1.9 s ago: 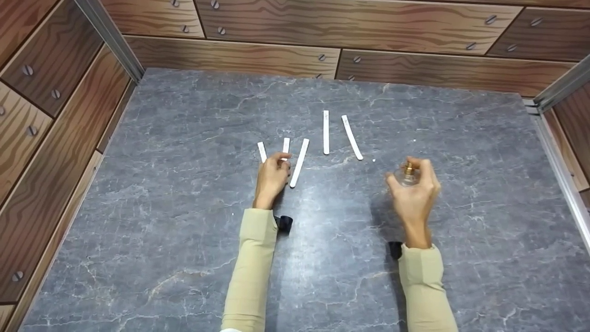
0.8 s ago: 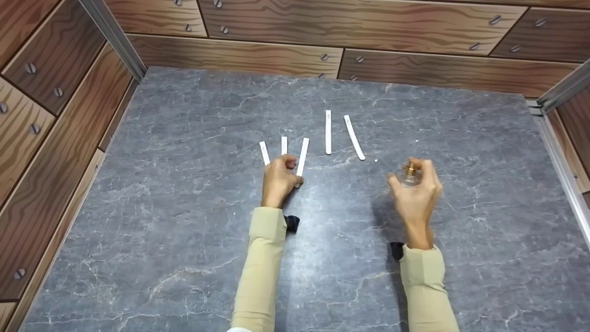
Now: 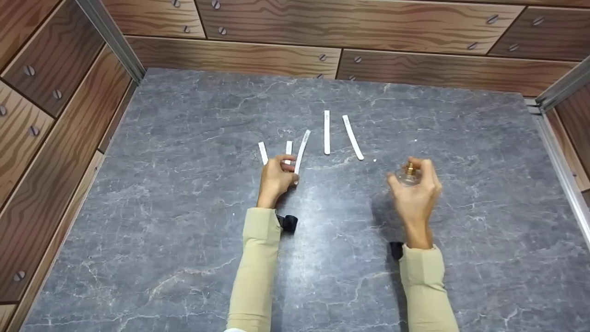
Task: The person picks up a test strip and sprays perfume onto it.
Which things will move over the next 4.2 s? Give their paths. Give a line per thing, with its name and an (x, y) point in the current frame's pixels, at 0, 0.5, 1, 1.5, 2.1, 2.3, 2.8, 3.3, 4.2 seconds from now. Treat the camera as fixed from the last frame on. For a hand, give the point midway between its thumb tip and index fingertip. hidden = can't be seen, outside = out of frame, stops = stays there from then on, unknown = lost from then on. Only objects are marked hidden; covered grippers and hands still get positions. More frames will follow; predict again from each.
small glass perfume bottle with gold nozzle: (409, 175) (408, 175) (408, 175) (406, 175) (404, 175) (402, 176) (396, 178) stops
white paper test strip: (301, 156) (309, 155) (315, 160) (325, 165) (334, 169) (334, 173) (338, 177) (343, 179) (344, 180)
left hand: (304, 174) (315, 176) (322, 180) (330, 185) (337, 190) (337, 194) (342, 198) (347, 199) (347, 199)
right hand: (404, 172) (402, 172) (402, 173) (399, 172) (399, 174) (397, 174) (392, 177) stops

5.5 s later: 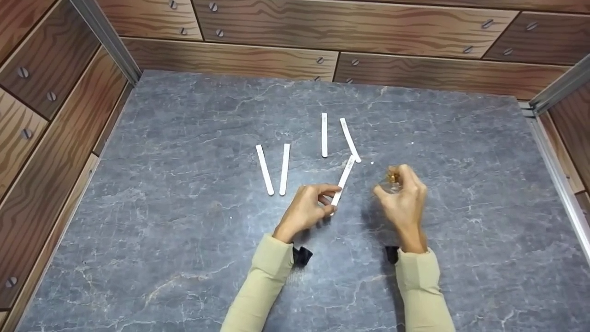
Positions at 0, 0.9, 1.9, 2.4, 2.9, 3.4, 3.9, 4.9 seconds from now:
white paper test strip: (342, 184) (335, 178) (320, 154) (318, 148) (317, 142) (317, 144) (317, 141) (310, 135)
left hand: (345, 203) (339, 198) (328, 175) (327, 167) (329, 161) (328, 161) (324, 156) (314, 145)

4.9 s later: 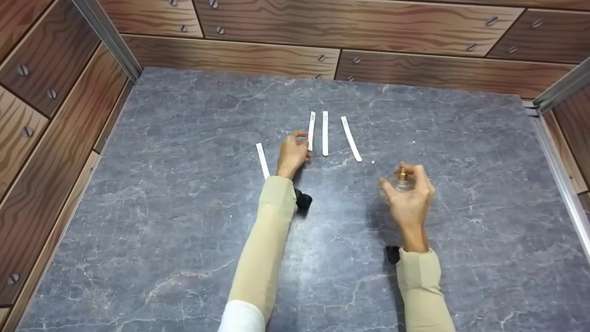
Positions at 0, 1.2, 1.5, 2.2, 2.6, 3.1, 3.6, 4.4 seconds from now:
left hand: (315, 143) (290, 159) (288, 161) (284, 169) (284, 173) (286, 176) (285, 176) (292, 186)

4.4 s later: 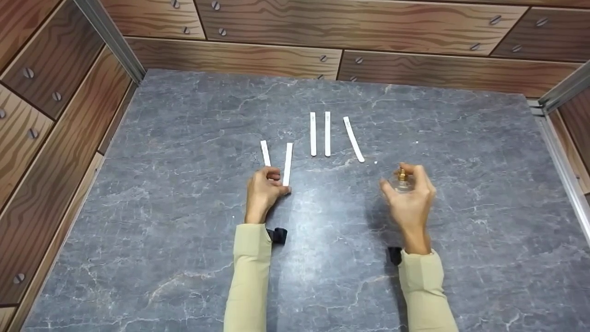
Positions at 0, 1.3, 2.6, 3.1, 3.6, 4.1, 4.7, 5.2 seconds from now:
white paper test strip: (288, 168) (299, 164) (326, 166) (344, 174) stops
left hand: (295, 186) (298, 184) (329, 187) (342, 194) stops

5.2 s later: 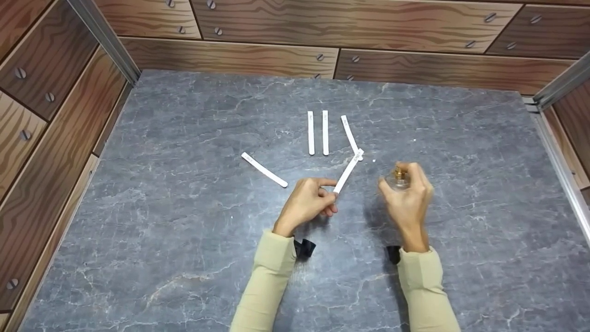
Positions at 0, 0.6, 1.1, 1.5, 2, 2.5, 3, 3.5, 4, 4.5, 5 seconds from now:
white paper test strip: (348, 172) (346, 173) (339, 163) (322, 147) (311, 138) (304, 135) (301, 131) stops
left hand: (344, 193) (345, 193) (338, 185) (323, 168) (316, 160) (310, 156) (309, 152) (306, 149) (300, 147) (296, 151) (299, 162)

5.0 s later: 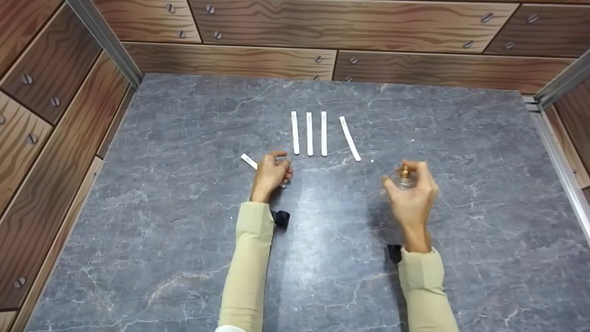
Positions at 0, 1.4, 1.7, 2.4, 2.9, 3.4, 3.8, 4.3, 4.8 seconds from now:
white paper test strip: (254, 164) (267, 166) (267, 168) (267, 168) (267, 168) (272, 168) (274, 164) (273, 155) (301, 157)
left hand: (297, 162) (270, 175) (263, 174) (266, 177) (271, 186) (269, 187) (271, 188) (283, 182) (306, 181)

